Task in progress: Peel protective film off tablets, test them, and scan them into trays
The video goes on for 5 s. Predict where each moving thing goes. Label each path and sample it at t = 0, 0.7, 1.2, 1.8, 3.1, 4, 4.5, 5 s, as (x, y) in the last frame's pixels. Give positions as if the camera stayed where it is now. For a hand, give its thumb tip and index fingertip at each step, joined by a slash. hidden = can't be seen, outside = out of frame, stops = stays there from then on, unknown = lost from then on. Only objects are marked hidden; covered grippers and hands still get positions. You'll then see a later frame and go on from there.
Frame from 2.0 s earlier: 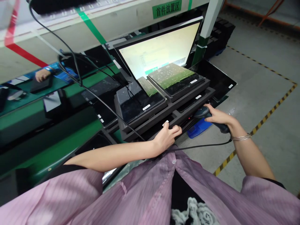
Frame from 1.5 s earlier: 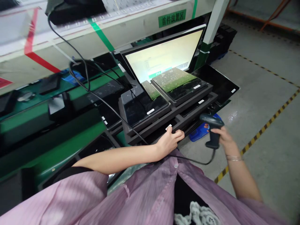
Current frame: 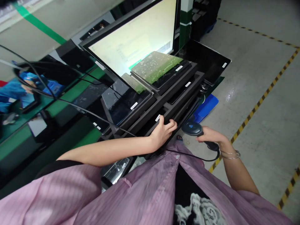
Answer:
black handheld barcode scanner: (198, 132) (187, 128) (200, 105) (200, 104) (189, 122) (196, 133) (184, 136) (184, 135)
left hand: (168, 133)/(171, 130) (168, 133)/(170, 130) (167, 133)/(170, 132) (167, 132)/(170, 131) (162, 135)/(170, 134) (161, 141)/(165, 146) (159, 138)/(166, 142) (159, 138)/(165, 143)
right hand: (196, 138)/(195, 135) (187, 134)/(184, 131) (201, 111)/(201, 109) (202, 111)/(201, 108) (190, 126)/(184, 118) (190, 137)/(190, 135) (180, 142)/(185, 142) (180, 141)/(184, 142)

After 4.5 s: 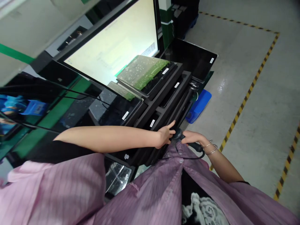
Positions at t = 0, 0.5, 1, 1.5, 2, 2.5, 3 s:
black handheld barcode scanner: (183, 137) (183, 137) (198, 116) (222, 121) (178, 157) (183, 164) (235, 144)
left hand: (158, 144)/(166, 147) (158, 145)/(165, 148) (161, 145)/(165, 150) (161, 147)/(167, 152) (169, 145)/(170, 146) (164, 146)/(166, 149) (161, 145)/(165, 149)
right hand: (180, 144)/(185, 144) (180, 144)/(184, 143) (192, 118)/(193, 119) (219, 120)/(211, 116) (183, 149)/(174, 144) (182, 159)/(182, 159) (222, 143)/(227, 144)

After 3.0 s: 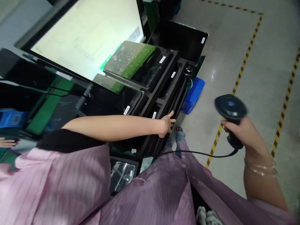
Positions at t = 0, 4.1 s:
black foam tray with two tablets: (131, 86) (131, 165)
left hand: (162, 135)/(167, 139) outside/(110, 215)
right hand: (220, 122)/(225, 122) (173, 112)/(175, 100)

